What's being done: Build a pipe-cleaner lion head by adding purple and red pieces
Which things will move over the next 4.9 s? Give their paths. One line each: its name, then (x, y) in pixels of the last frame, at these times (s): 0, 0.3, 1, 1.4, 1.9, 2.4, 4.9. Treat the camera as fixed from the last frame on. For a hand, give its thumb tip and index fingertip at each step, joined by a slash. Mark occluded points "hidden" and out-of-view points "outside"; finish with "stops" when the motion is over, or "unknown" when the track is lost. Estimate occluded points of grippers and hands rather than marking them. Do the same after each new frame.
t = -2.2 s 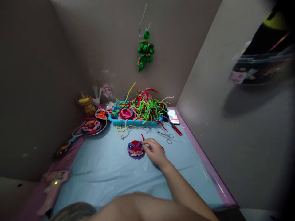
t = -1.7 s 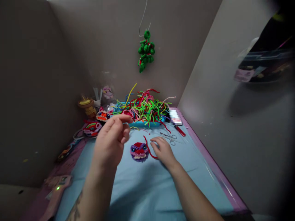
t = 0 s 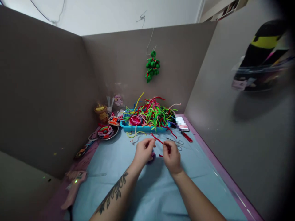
red pipe cleaner: (162, 142) (165, 141) (145, 129) (137, 119) (138, 129) (148, 121) (167, 130)
left hand: (154, 140)/(155, 141) (162, 142)/(164, 142) (145, 136)/(146, 135) (145, 142)/(148, 134) (149, 138)/(149, 139) (149, 139)/(149, 139) (155, 142)/(155, 144)
right hand: (165, 146)/(164, 143) (164, 148)/(162, 146) (156, 144)/(157, 143) (153, 135)/(156, 136) (153, 139)/(153, 142) (153, 140)/(152, 144) (155, 141)/(155, 143)

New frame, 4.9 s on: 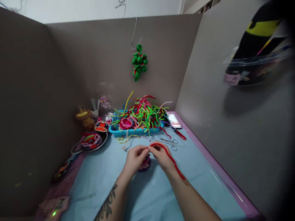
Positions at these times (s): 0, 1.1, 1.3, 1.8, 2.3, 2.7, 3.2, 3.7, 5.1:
red pipe cleaner: (165, 149) (167, 152) (169, 152) (169, 150) (168, 151) (168, 150) (166, 149) (151, 146) (161, 154)
left hand: (149, 150)/(150, 151) (149, 153)/(148, 151) (148, 153)/(150, 153) (146, 155)/(150, 157) (147, 155)/(150, 156) (148, 155)/(150, 155) (149, 155)/(149, 163) (150, 153)/(149, 153) (150, 154)/(149, 156)

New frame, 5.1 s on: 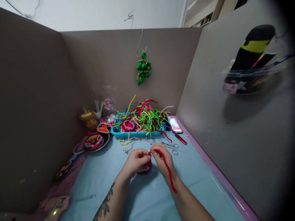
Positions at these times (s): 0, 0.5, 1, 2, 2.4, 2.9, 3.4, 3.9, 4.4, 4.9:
red pipe cleaner: (163, 157) (159, 159) (161, 158) (159, 165) (145, 165) (146, 153) (146, 152) (146, 152) (149, 151) (147, 150)
left hand: (152, 156)/(150, 157) (149, 152)/(147, 154) (150, 155)/(148, 156) (148, 151)/(146, 154) (145, 148)/(144, 151) (141, 146)/(142, 149) (143, 146)/(142, 147) (143, 147)/(142, 150) (148, 153)/(150, 149) (146, 150)/(147, 152)
right hand: (152, 150)/(151, 152) (151, 152)/(150, 153) (151, 150)/(150, 153) (150, 152)/(148, 154) (149, 155)/(144, 153) (147, 153)/(145, 153) (147, 152)/(147, 156) (147, 153)/(148, 155) (150, 153)/(151, 156) (150, 150)/(148, 151)

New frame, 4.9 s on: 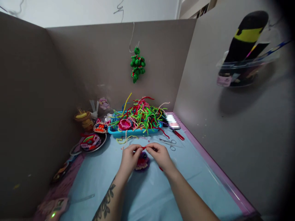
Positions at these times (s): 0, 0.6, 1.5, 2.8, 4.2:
right hand: (147, 148)/(145, 149) (146, 148)/(147, 150) (144, 151)/(143, 150) (144, 152)/(146, 156) (146, 152)/(145, 155)

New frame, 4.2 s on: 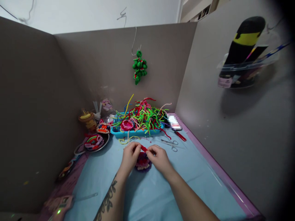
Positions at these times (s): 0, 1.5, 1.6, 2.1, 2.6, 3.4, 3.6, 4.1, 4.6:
left hand: (141, 146)/(142, 149) (142, 147)/(143, 146) (143, 148)/(144, 148) (142, 147)/(143, 150) (142, 147)/(144, 148) (146, 147)/(147, 149) (146, 147)/(147, 147) (145, 149)/(145, 142) (144, 149)/(145, 144)
right hand: (148, 152)/(147, 155) (149, 149)/(150, 153) (149, 149)/(150, 152) (149, 148)/(148, 151) (148, 149)/(148, 152) (150, 145)/(151, 145) stops

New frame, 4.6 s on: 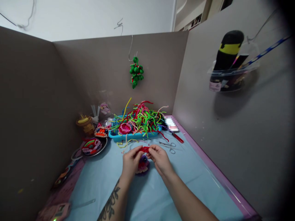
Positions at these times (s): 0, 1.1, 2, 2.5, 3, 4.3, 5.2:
left hand: (142, 151)/(143, 147) (144, 151)/(139, 144) (142, 150)/(142, 146) (143, 151)/(138, 148) (142, 150)/(138, 147) (144, 155)/(140, 150) (142, 153)/(139, 151)
right hand: (148, 148)/(149, 149) (146, 151)/(147, 151) (145, 152)/(146, 153) (145, 152)/(148, 149) (145, 153)/(145, 151) (145, 152)/(146, 152) (144, 155)/(146, 149)

